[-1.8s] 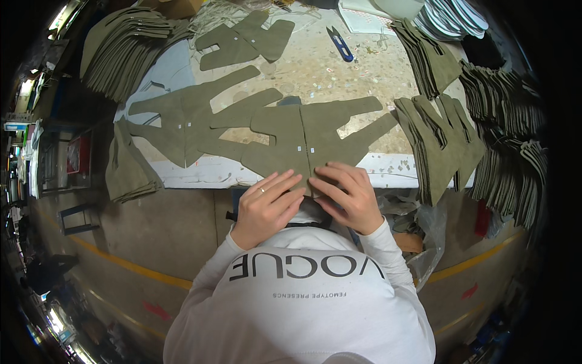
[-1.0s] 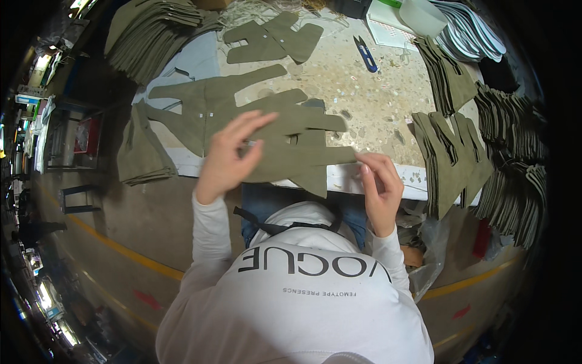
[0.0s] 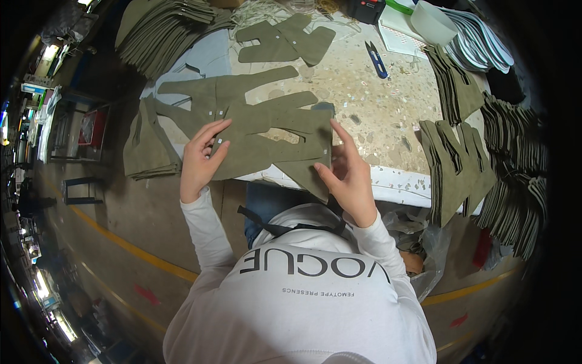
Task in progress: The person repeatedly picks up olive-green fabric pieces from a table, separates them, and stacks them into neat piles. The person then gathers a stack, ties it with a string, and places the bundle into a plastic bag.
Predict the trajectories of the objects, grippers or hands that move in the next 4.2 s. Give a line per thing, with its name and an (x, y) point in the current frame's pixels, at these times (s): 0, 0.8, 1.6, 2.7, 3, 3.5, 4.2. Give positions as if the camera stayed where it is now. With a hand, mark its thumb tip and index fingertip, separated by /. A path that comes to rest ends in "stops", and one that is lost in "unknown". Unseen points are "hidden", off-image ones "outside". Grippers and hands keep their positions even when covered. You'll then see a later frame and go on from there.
olive fabric piece with blue writing: (309, 150) (392, 159) (350, 147) (360, 144) (277, 156) (296, 155) (125, 121)
large olive forked fabric piece: (247, 143) (289, 151) (271, 158) (291, 154) (319, 144) hidden hidden
left hand: (226, 145)/(229, 121) (270, 156)/(279, 129) (256, 149)/(257, 128) (265, 160)/(268, 133) (266, 159)/(267, 128) (279, 149)/(284, 115) (126, 139)/(96, 130)
right hand: (320, 170)/(333, 123) (417, 165)/(414, 136) (374, 147)/(368, 119) (376, 148)/(369, 110) (287, 163)/(285, 128) (352, 124)/(348, 106) (367, 126)/(360, 114)

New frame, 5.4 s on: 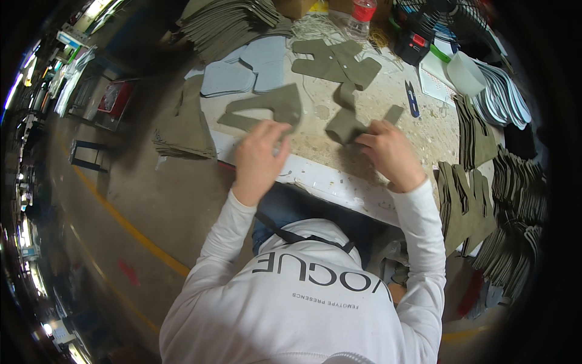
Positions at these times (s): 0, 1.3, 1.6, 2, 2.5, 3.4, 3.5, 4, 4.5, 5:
large olive forked fabric piece: (273, 106) (331, 161) (332, 155) (334, 160) (326, 152) hidden hidden hidden hidden hidden
large olive forked fabric piece: (348, 126) (372, 173) (380, 169) (390, 166) (391, 166) (335, 160) (336, 159) (341, 156) (482, 159) (481, 214)
small olive notched fabric piece: (316, 60) (333, 114) (348, 133) (348, 133) (348, 133) hidden hidden hidden hidden hidden
small olive notched fabric piece: (357, 66) (389, 129) (380, 138) (380, 138) (380, 138) hidden hidden hidden hidden hidden
left hand: (284, 140)/(286, 129) (310, 128)/(316, 119) (323, 176)/(333, 167) (330, 203)/(338, 185) (311, 161)/(308, 152) (235, 149)/(241, 147) (283, 163)/(285, 157) (314, 190)/(322, 176) (321, 169)/(327, 166) (146, 148)/(155, 142)
right hand: (368, 151)/(362, 142) (392, 156)/(394, 146) (363, 200)/(366, 190) (353, 191)/(365, 167) (356, 177)/(363, 146) (349, 172)/(347, 137) (352, 176)/(350, 143) (341, 165)/(354, 131) (482, 172)/(494, 145) (481, 230)/(489, 223)

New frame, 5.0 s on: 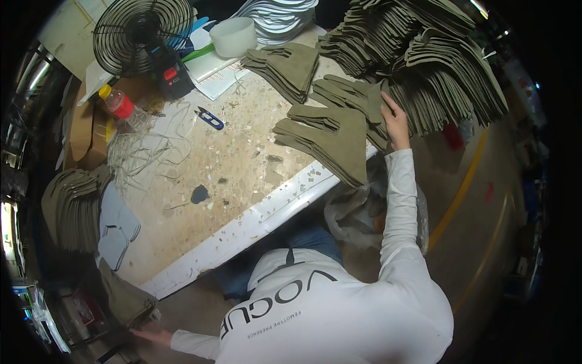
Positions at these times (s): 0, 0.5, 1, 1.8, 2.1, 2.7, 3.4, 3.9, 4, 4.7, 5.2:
stack of olive fabric pieces with blue writing: (125, 300) (125, 294) (126, 296) (202, 202) (208, 210) (200, 212) (171, 241) (171, 241) (171, 241) (192, 227) (188, 225)
pale tying string: hidden hidden hidden hidden hidden hidden (156, 200) (156, 174) (174, 168) (178, 177) hidden
left hand: (129, 328)/(130, 319) (120, 308)/(122, 304) (122, 316)/(120, 310) (183, 195)/(198, 186) (191, 192)/(201, 186) (190, 207)/(182, 206) (154, 202)/(153, 197) (140, 178)/(147, 178) (164, 164)/(169, 164) (173, 177)/(179, 179) (180, 214)/(187, 201)
right hand: (381, 107)/(381, 94) (372, 103)/(375, 95) (367, 99)/(366, 87) (326, 121)/(313, 104) (236, 185)/(243, 177) (211, 172)/(224, 163) (158, 206)/(157, 201) (259, 68)/(269, 74) (258, 74)/(268, 72) (180, 196)/(196, 172) (184, 205)/(172, 191)

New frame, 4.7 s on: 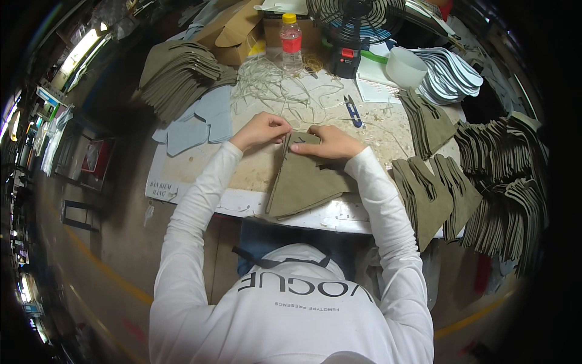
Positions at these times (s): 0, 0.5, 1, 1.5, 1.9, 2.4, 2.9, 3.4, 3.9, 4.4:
pale tying string: (292, 131) hidden hidden hidden hidden (359, 148) (339, 148) (330, 161) (290, 164) (289, 117)
left hand: (289, 128)/(290, 133) (276, 158)/(288, 154) (275, 164)/(288, 151) (265, 164)/(301, 161) (276, 170)/(294, 170) (278, 170)/(285, 172) (268, 184)/(276, 184) (237, 179)/(240, 181) (276, 178)/(280, 176) (252, 137)/(261, 151)
right hand: (293, 146)/(310, 140) (296, 156)/(290, 137) (305, 143)/(290, 150) (317, 203)/(305, 187) (368, 178)/(351, 164) (376, 125)/(366, 119) (358, 122)/(348, 118) (347, 142)/(335, 134) (276, 134)/(265, 127) (375, 67)/(365, 47)

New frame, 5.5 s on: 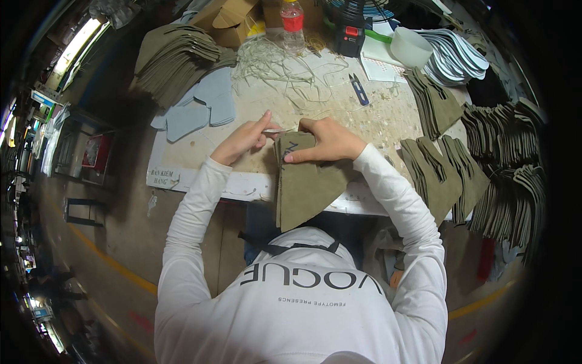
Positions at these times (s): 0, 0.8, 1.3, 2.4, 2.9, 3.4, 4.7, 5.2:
stack of olive fabric pieces with blue writing: (311, 177) (313, 178) (296, 184) (275, 235) (247, 219) (293, 186) (318, 171) (311, 194)
pale tying string: (280, 133) hidden hidden hidden hidden hidden (334, 150) (325, 149)
left hand: (268, 111)/(279, 132) (305, 169)/(303, 148) (289, 172)/(302, 148) (203, 245)/(289, 217) (176, 227)/(284, 182) (257, 160)/(278, 130) (280, 162)/(283, 160) (297, 171)/(296, 170)
right hand: (288, 160)/(305, 141) (311, 156)/(314, 139) (323, 121)/(308, 126) (360, 170)/(337, 101) (277, 204)/(266, 202) (330, 185)/(309, 172) (334, 145)/(342, 145) (277, 141)/(291, 141)

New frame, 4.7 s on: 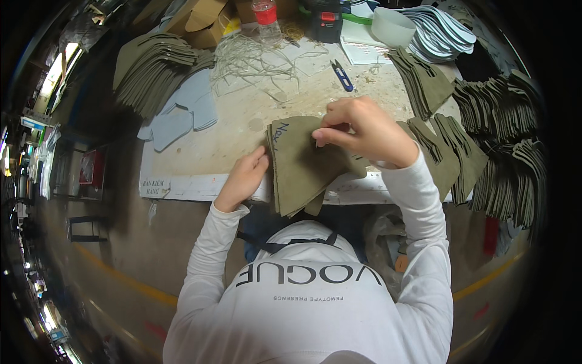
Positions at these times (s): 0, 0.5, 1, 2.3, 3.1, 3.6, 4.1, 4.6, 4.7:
stack of olive fabric pieces with blue writing: (307, 164) (300, 189) (316, 155) (308, 134) (312, 104) (301, 147) stops
pale tying string: (318, 142) (309, 142) (299, 141) (283, 105) (284, 104) (277, 154) (263, 154) (273, 156) (273, 157)
left hand: (268, 159)/(271, 156) (283, 167)/(283, 166) (261, 127)/(270, 151) (245, 87)/(246, 103) (236, 115)/(242, 138) (265, 171)/(261, 173) (233, 166)/(236, 168) (249, 158)/(256, 170) (252, 157)/(259, 169)
right hand: (317, 136)/(326, 136) (256, 140)/(272, 138) (319, 194)/(302, 188) (344, 148)/(309, 146) (311, 155)/(332, 122) (268, 184)/(270, 172) (264, 175)/(267, 179) (273, 229)/(281, 213) (285, 236)/(291, 220)

